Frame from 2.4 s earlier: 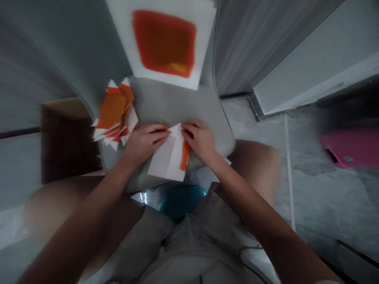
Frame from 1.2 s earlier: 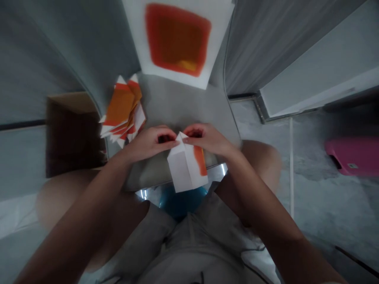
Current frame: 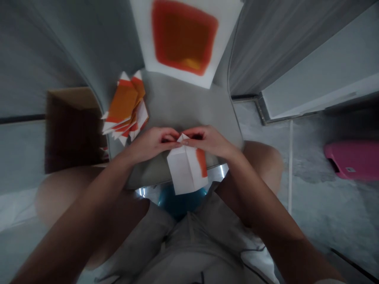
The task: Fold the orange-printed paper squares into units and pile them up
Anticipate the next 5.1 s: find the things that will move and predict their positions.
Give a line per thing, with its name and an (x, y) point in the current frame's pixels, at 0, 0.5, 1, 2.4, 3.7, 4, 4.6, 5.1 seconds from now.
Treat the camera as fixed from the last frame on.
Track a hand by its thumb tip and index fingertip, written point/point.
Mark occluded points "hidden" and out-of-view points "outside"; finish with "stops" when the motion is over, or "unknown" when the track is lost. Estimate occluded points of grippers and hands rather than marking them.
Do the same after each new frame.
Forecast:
white and orange folded paper: (187, 166) (186, 162) (185, 161) (184, 164) (180, 162) (179, 162) (180, 158) (181, 156)
left hand: (184, 144)/(183, 140) (182, 140)/(179, 145) (178, 141)/(176, 147) (180, 135)/(180, 138) (179, 131)/(178, 132) (180, 130)/(179, 132) (180, 123)/(176, 126) (178, 131)/(175, 135)
right hand: (181, 142)/(179, 140) (182, 136)/(182, 135) (181, 135)/(182, 134) (176, 139)/(185, 131) (180, 134)/(181, 137) (179, 134)/(181, 137) (177, 133)/(180, 137) (179, 133)/(181, 134)

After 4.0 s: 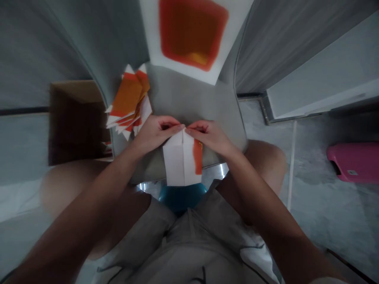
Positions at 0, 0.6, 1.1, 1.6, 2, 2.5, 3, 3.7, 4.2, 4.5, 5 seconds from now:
white and orange folded paper: (182, 159) (184, 155) (184, 153) (181, 152) (181, 151) (181, 148) (179, 149) (176, 151) (176, 151) (178, 154) (179, 158)
left hand: (184, 127)/(182, 129) (185, 119)/(180, 122) (182, 127)/(179, 132) (180, 125)/(174, 134) (180, 124)/(173, 134) (177, 127)/(172, 133) (177, 126)/(171, 135) (181, 126)/(175, 132) (181, 128)/(175, 132) (181, 127)/(178, 131) (182, 128)/(180, 131)
right hand: (184, 130)/(185, 133) (182, 129)/(184, 133) (183, 129)/(185, 130) (182, 129)/(184, 130) (182, 129)/(183, 131) (184, 126)/(184, 127) (183, 125)/(183, 128) (182, 127)/(183, 131) (181, 125)/(182, 129) (181, 128)/(183, 132) (177, 136)/(183, 136)

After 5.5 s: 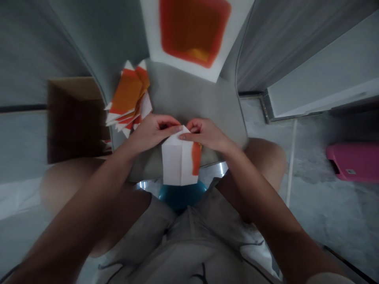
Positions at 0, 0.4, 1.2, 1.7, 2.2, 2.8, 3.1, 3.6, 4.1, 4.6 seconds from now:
white and orange folded paper: (181, 159) (182, 160) (187, 159) (187, 140) (177, 148) (179, 149) (178, 141) (177, 136) stops
left hand: (183, 128)/(183, 128) (184, 130)/(184, 129) (182, 128)/(181, 129) (164, 115)/(163, 110) (142, 159)/(142, 153) (175, 175)/(172, 178) (177, 171)/(183, 177) (187, 156)/(186, 137) (183, 155)/(187, 137) (191, 154)/(182, 131)
right hand: (176, 137)/(188, 135) (175, 138)/(188, 135) (177, 132)/(185, 138) (233, 120)/(226, 120) (176, 181)/(174, 174) (187, 155)/(183, 149) (193, 137)/(191, 137) (190, 132)/(195, 138) (190, 132)/(193, 132) (192, 131)/(194, 125)

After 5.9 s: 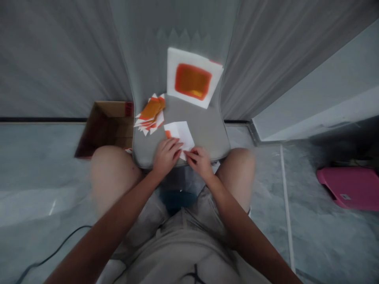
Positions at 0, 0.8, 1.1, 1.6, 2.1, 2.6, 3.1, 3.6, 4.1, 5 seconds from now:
left hand: (180, 150)/(184, 144) (183, 151)/(186, 140) (184, 152)/(189, 142) (185, 147)/(188, 139) (185, 146)/(185, 134) (186, 146)/(183, 131) (186, 147)/(181, 127) stops
right hand: (187, 155)/(183, 151) (189, 150)/(186, 147) (189, 127)/(191, 127) (186, 127)/(188, 122) (186, 127)/(185, 125) (187, 131)/(182, 127) (184, 133)/(179, 131) (184, 133)/(179, 132) stops

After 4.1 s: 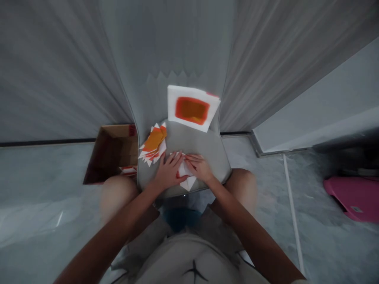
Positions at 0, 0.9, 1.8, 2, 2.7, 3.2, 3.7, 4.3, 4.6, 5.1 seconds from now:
right hand: (187, 162)/(182, 162) (187, 162)/(182, 161) (187, 162)/(182, 161) (187, 162)/(182, 160) (194, 169)/(189, 162) (193, 167)/(188, 162) (194, 184)/(193, 177) (189, 160)/(188, 158) stops

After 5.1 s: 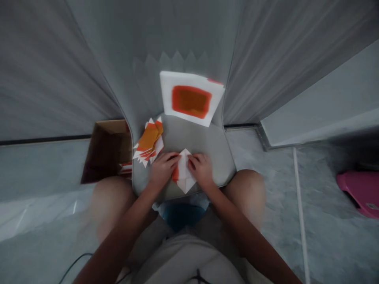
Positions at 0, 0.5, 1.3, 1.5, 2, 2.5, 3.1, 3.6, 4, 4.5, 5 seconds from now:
left hand: (177, 160)/(181, 157) (179, 161)/(183, 159) (184, 154)/(182, 154) (185, 155)/(184, 155) (185, 150)/(185, 152) (183, 148)/(184, 150) (185, 150)/(185, 152) (182, 150)/(182, 157) (182, 151)/(182, 156) (182, 150)/(180, 156) (179, 154)/(177, 159)
right hand: (189, 161)/(187, 156) (189, 160)/(187, 156) (188, 155)/(190, 155) (187, 156)/(190, 157) (187, 146)/(187, 148) (184, 145)/(185, 146) (181, 145)/(184, 147) (182, 146)/(183, 149) (182, 145)/(183, 149) stops

